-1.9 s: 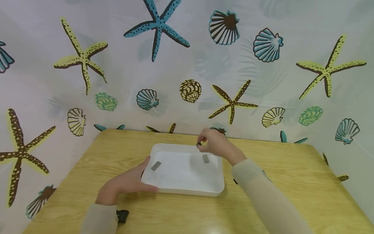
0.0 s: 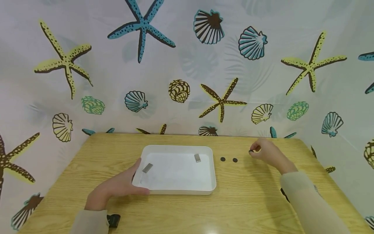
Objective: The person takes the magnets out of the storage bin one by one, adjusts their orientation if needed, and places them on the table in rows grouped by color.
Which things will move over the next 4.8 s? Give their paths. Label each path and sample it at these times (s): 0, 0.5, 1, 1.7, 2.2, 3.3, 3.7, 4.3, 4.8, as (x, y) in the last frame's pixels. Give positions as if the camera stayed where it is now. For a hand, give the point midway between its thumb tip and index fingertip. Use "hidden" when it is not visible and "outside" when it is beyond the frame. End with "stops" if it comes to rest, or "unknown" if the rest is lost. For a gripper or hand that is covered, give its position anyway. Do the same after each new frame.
black round magnet: (251, 151) (248, 158) (246, 160) stops
right hand: (234, 149) (232, 155) (230, 157) (230, 153) (224, 149) (202, 144) (198, 144) (190, 148) (186, 151)

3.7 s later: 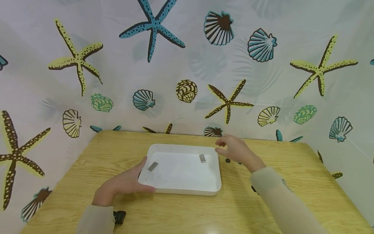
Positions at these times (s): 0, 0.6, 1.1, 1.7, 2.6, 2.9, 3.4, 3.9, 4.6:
silver rectangular magnet: (202, 158) (202, 158) (202, 158) (203, 157) (199, 160) (198, 161) (196, 165) (195, 166) (198, 160)
right hand: (203, 144) (195, 148) (192, 151) (191, 156) (190, 160) (188, 160) (187, 161) (186, 163) (189, 157)

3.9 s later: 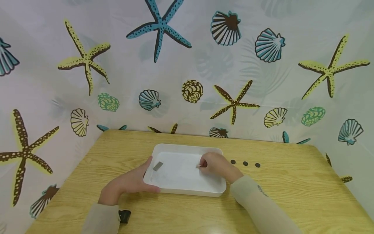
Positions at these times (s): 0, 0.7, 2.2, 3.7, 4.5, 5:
silver rectangular magnet: (200, 166) (202, 160) (227, 156) (240, 176) stops
right hand: (190, 163) (194, 158) (216, 154) (227, 170) (225, 171) (224, 171)

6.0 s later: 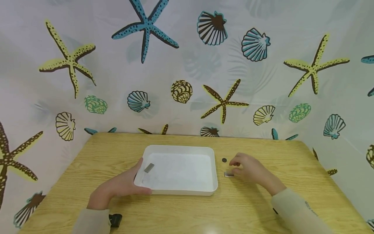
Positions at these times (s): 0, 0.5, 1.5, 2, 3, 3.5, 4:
right hand: (217, 163) (215, 158) (186, 149) (171, 151) (152, 157) (149, 160) (144, 163)

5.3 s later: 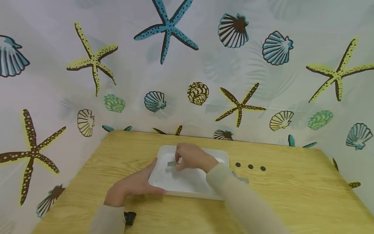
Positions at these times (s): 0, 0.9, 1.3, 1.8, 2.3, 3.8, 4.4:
silver rectangular magnet: (172, 164) (200, 154) (217, 152) (242, 153) (263, 156) (266, 181) (265, 181)
right hand: (169, 159) (195, 151) (209, 150) (232, 151) (252, 153) (252, 176) (252, 176)

